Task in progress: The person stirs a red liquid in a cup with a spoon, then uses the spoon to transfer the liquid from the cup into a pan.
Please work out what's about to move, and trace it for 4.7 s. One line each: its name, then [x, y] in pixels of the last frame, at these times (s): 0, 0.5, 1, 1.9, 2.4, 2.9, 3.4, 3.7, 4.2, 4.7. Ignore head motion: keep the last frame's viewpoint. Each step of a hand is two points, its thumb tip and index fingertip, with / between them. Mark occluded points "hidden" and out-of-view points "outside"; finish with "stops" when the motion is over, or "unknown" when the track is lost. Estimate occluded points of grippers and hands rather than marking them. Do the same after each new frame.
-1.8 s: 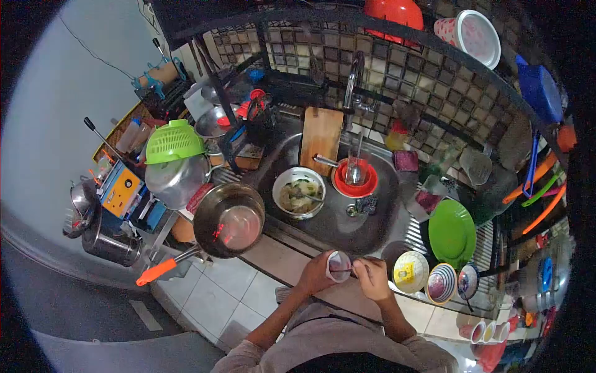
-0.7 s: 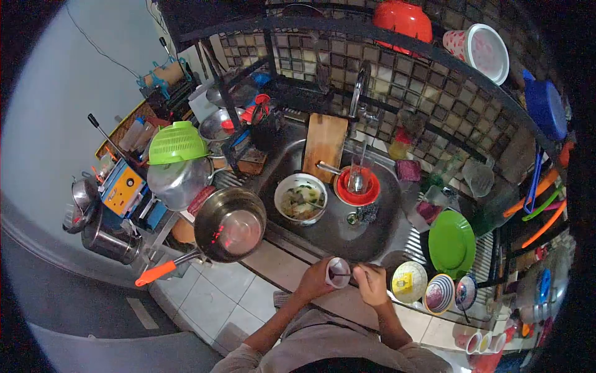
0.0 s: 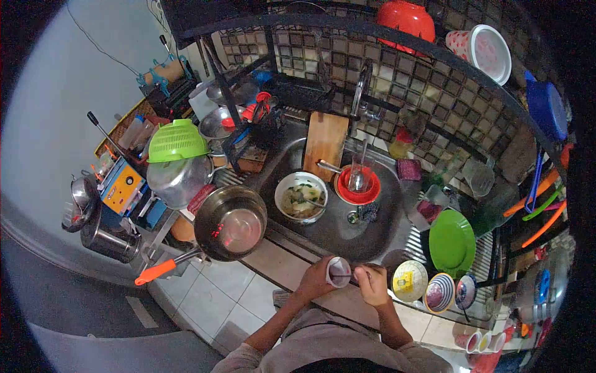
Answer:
small translucent plastic cup: [338, 272] [338, 272] [336, 272] [318, 245] [314, 242] [320, 239] [321, 239] [324, 239] [324, 249] [323, 262]
long metal spoon: [349, 275] [349, 276] [349, 276] [351, 268] [352, 262] [355, 253] [355, 251] [357, 260] [360, 258] [354, 275]
left hand: [341, 284]/[334, 256] [341, 283]/[333, 256] [340, 283]/[332, 257] [331, 252]/[302, 229] [334, 246]/[305, 227] [334, 246]/[310, 224] [329, 246]/[311, 223] [334, 246]/[316, 222] [331, 269]/[332, 235] [321, 289]/[339, 253]
right hand: [355, 271]/[355, 271] [359, 267]/[361, 276] [358, 272]/[357, 277] [371, 285]/[365, 283] [377, 294]/[369, 285] [381, 296]/[372, 280] [378, 298]/[373, 282] [380, 303]/[375, 287] [405, 294]/[386, 285] [403, 305]/[385, 298]

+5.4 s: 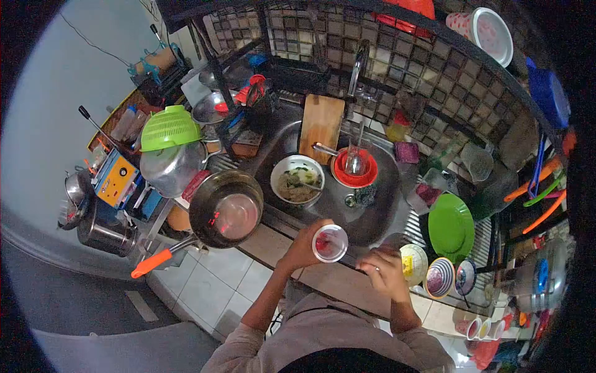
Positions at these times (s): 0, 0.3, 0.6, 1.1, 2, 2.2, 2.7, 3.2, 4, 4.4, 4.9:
small translucent plastic cup: [330, 243] [338, 255] stops
left hand: [335, 256]/[332, 226] [344, 267]/[336, 238] stops
right hand: [362, 264]/[364, 264] [362, 251]/[361, 257] [363, 246]/[362, 255] [363, 249]/[360, 255] [368, 244]/[365, 255] [367, 245]/[364, 255] [369, 249]/[367, 257] [365, 250]/[362, 258] stops

